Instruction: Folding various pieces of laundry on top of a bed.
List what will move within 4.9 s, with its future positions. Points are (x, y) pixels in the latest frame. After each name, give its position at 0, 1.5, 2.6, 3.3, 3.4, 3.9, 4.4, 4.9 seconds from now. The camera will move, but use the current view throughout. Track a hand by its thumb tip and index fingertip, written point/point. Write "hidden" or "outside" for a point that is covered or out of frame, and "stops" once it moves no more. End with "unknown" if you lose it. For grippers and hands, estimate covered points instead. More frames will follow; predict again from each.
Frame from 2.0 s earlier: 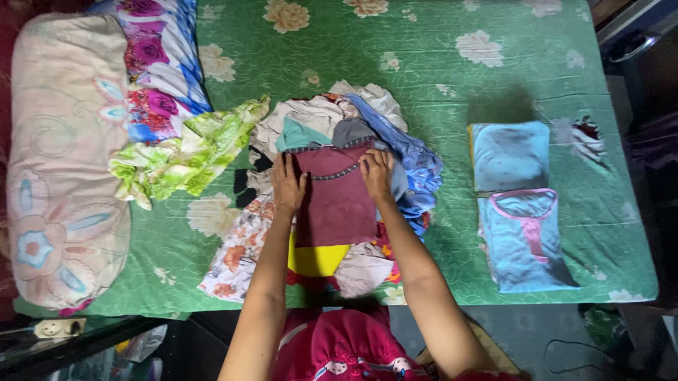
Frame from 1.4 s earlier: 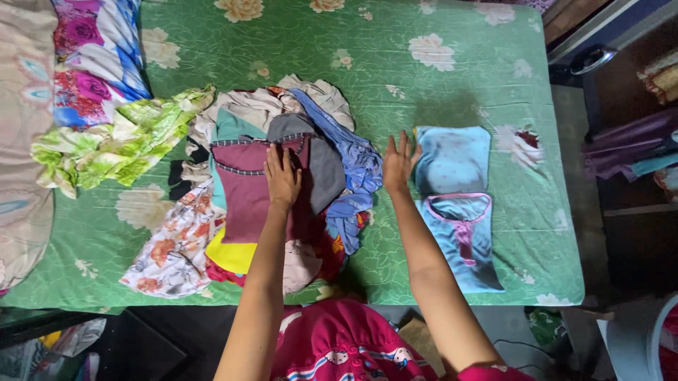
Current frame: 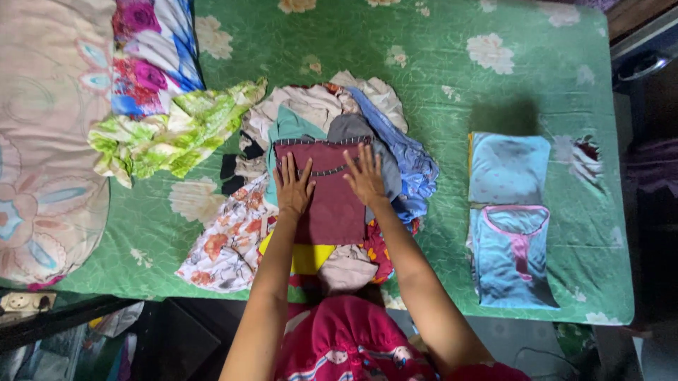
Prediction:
maroon shirt with checkered neckline: (326, 193) (332, 200) (351, 200) (405, 227) (414, 234) (471, 282) (528, 306) (516, 294)
left hand: (315, 181)/(310, 157) (307, 172)/(301, 172) (314, 157)/(306, 153) (349, 176)/(341, 170) (355, 183)/(347, 177) (399, 215)/(389, 208) (446, 238)/(434, 232) (451, 237)/(439, 237)
right hand: (342, 180)/(343, 155) (363, 158)/(366, 165) (383, 155)/(388, 147) (426, 172)/(426, 168) (431, 179)/(433, 174) (476, 215)/(477, 210) (516, 234)/(515, 230) (507, 226)/(507, 229)

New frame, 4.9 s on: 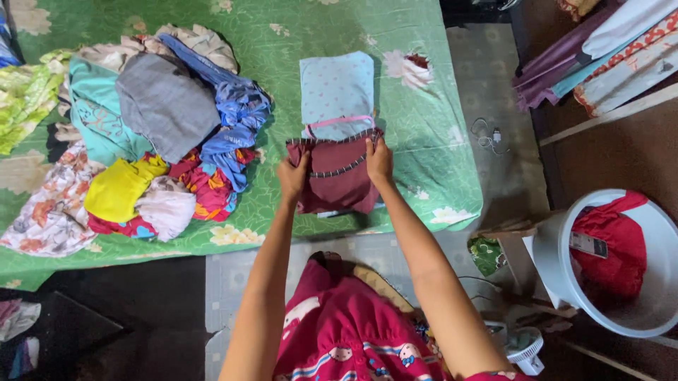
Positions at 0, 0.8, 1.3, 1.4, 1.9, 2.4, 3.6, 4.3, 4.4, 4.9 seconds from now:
left hand: (307, 152)/(303, 157) (294, 137)/(296, 142) (292, 144)/(288, 143) (291, 154)/(293, 158) (314, 172)/(306, 181) (319, 178)/(316, 173) (294, 134)/(289, 144) (293, 131)/(272, 127) (308, 141)/(295, 127) (324, 151)/(315, 132)
right hand: (367, 136)/(374, 141) (370, 130)/(375, 131) (373, 141)/(378, 146) (379, 140)/(381, 146) (370, 160)/(376, 172) (377, 155)/(383, 159) (370, 128)/(373, 135) (373, 120)/(381, 116) (362, 126)/(374, 112) (344, 140)/(352, 121)

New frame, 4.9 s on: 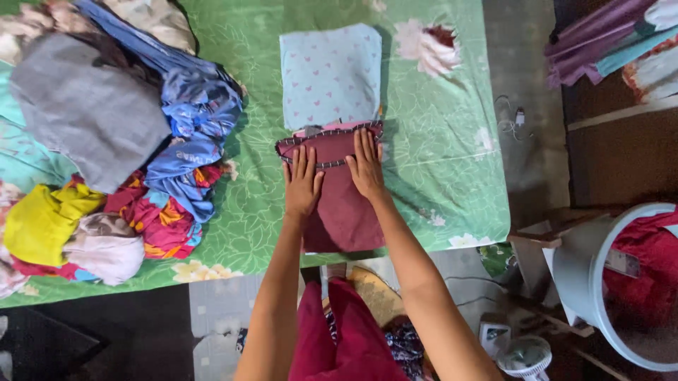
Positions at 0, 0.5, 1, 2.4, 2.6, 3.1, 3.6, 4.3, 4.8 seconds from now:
left hand: (322, 171)/(311, 147) (298, 198)/(299, 200) (303, 199)/(305, 205) (313, 220)/(308, 221) (310, 217)/(308, 218) (306, 218)/(311, 222) (316, 210)/(300, 193) (311, 190)/(291, 170) (292, 161)/(275, 149)
right hand: (347, 155)/(357, 130) (380, 176)/(384, 179) (392, 175)/(395, 181) (387, 194)/(390, 198) (399, 191)/(400, 190) (390, 192)/(393, 194) (377, 190)/(393, 169) (357, 182)/(376, 154) (380, 146)/(395, 127)

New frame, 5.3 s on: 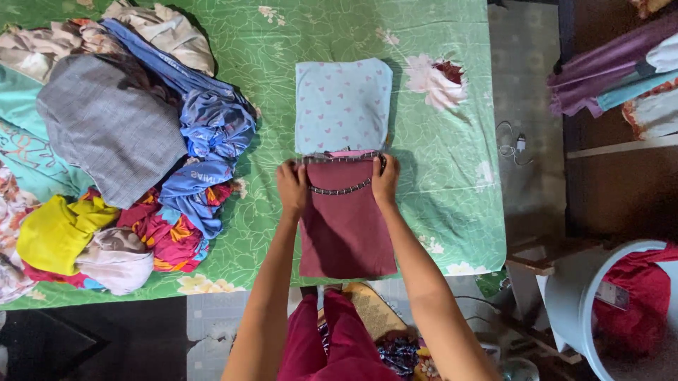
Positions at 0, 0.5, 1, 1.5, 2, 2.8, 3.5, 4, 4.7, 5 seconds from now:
left hand: (302, 166)/(291, 160) (313, 190)/(306, 208) (300, 182)/(291, 182) (292, 202)/(292, 204) (293, 201)/(298, 206) (295, 211)/(295, 216) (332, 224)/(313, 202) (344, 203)/(329, 178) (295, 205)/(274, 183) (266, 203)/(237, 182)
right hand: (377, 156)/(384, 153) (369, 181)/(375, 192) (373, 177)/(385, 180) (393, 186)/(395, 190) (395, 188)/(396, 196) (393, 192)/(396, 193) (361, 209)/(380, 190) (353, 190)/(369, 167) (357, 184)/(383, 162) (337, 182)/(362, 155)

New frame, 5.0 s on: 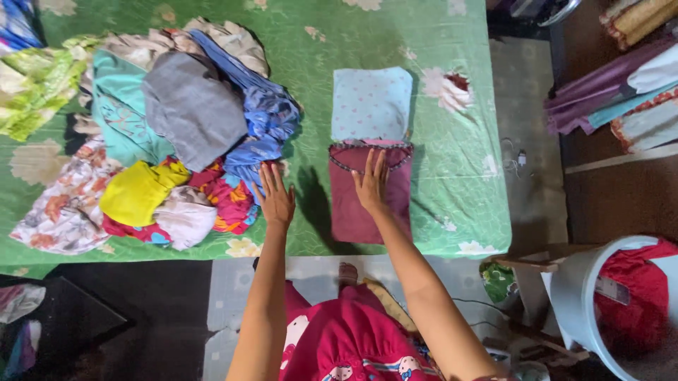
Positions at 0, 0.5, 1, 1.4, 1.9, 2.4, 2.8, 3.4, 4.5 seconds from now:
gray garment: (193, 109) (193, 109) (193, 109) (193, 109) (193, 109) (171, 107) (174, 114) (132, 129) (140, 161)
left hand: (293, 185)/(271, 164) (257, 182)/(238, 156) (232, 179)/(210, 156) (209, 161)/(187, 137) (192, 137)/(182, 125) (187, 132)/(180, 126) (192, 135)/(189, 131) (152, 122)/(155, 124) (125, 145)/(120, 133)
right hand: (353, 169)/(375, 147) (302, 162)/(321, 139) (272, 165)/(286, 140) (256, 146)/(271, 120) (243, 125)/(267, 103) (245, 132)/(261, 118) (244, 131)/(258, 119) (220, 123)/(241, 116) (259, 146)/(264, 142)

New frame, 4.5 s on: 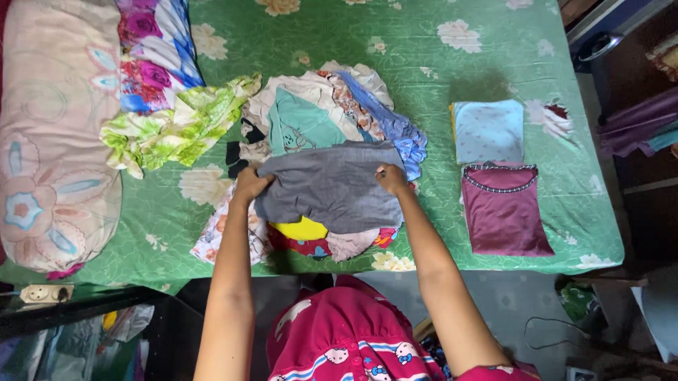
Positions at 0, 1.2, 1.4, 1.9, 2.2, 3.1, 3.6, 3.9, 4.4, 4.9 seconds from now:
gray garment: (328, 188) (349, 203) (344, 193) (336, 187) (331, 163) (331, 110) (326, 131) (328, 130) (330, 130) (330, 124)
left hand: (274, 175)/(265, 164) (306, 186)/(299, 178) (305, 172)/(292, 175) (283, 169)/(276, 153) (270, 139)/(264, 140) (274, 140)/(274, 123) (278, 181)/(274, 165) (284, 182)/(276, 163) (285, 182)/(280, 162) (273, 159)/(267, 143)
right hand: (375, 175)/(378, 171) (376, 181)/(378, 175) (370, 174)/(381, 165) (389, 167)/(393, 156) (394, 134)/(395, 132) (412, 136)/(416, 113) (419, 165)/(419, 152) (419, 168)/(419, 156) (405, 165)/(409, 160) (417, 145)/(419, 143)

